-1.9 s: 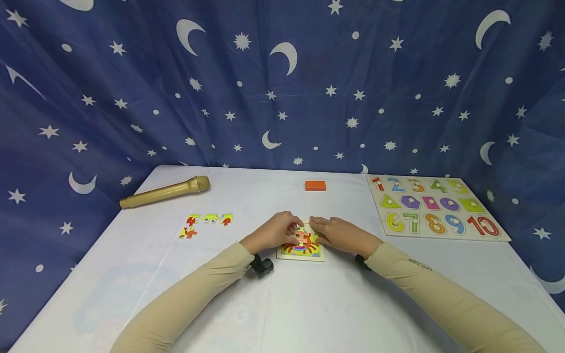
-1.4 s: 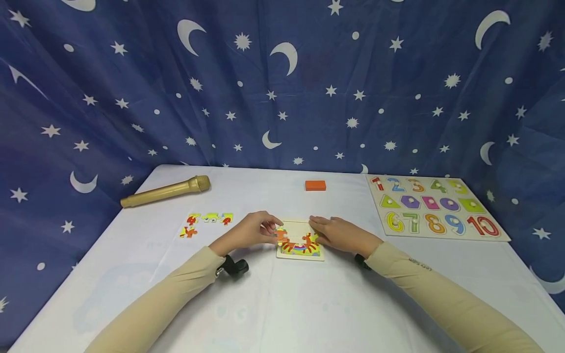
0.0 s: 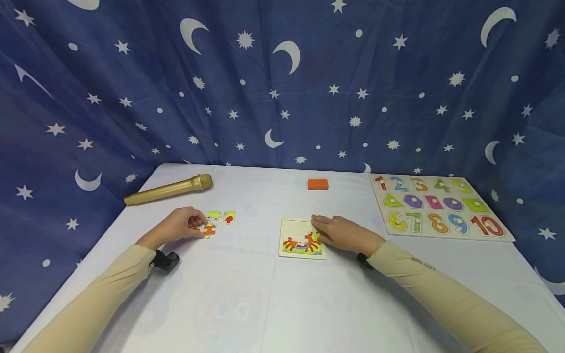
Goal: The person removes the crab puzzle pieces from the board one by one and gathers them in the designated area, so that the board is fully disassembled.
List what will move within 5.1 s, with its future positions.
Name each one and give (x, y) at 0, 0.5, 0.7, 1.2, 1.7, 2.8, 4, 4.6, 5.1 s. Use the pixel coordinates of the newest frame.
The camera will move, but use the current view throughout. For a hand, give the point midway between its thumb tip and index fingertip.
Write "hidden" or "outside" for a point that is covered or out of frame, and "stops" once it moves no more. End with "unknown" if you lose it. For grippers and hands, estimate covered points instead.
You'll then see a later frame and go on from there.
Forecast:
yellow puzzle piece with crab arm: (313, 237) (313, 237) (313, 237) (313, 237) (313, 237) (316, 237) (245, 228) (226, 231) (225, 231)
left hand: (205, 230) (205, 229) (213, 224) (279, 224) (309, 239) (314, 236) (240, 228) (219, 229) (221, 232)

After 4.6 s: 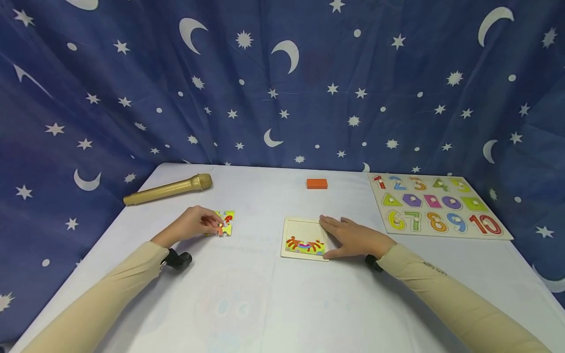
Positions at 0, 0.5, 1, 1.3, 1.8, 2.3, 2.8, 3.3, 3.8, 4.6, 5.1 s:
corner puzzle piece with crab legs: (292, 244) (292, 244) (292, 244) (292, 244) (292, 244) (292, 244) (292, 246) (292, 246) (291, 245) (223, 234) (182, 245)
left hand: (219, 228) (221, 232) (220, 230) (235, 227) (285, 240) (292, 245) (292, 247) (292, 247) (292, 247) (222, 235) (183, 245)

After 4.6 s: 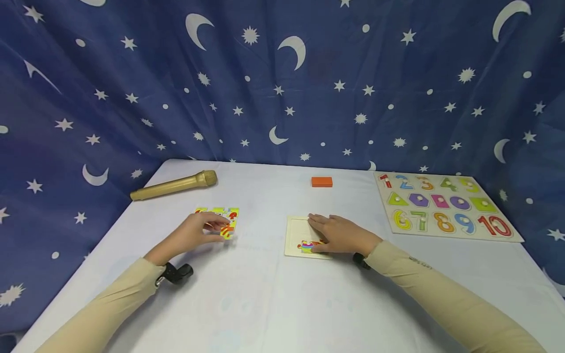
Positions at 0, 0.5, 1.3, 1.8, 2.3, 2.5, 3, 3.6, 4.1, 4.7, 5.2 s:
corner puzzle piece with crab legs: (227, 231) (187, 241) stops
puzzle piece with purple and blue stripes: (305, 246) (305, 246) (305, 246) (305, 246) (308, 247) (307, 246) (283, 237) (211, 241) stops
left hand: (226, 232) (188, 241) (248, 229) (302, 248) (304, 248) (303, 247) (277, 237) (206, 239) (211, 235) (306, 244) (315, 249)

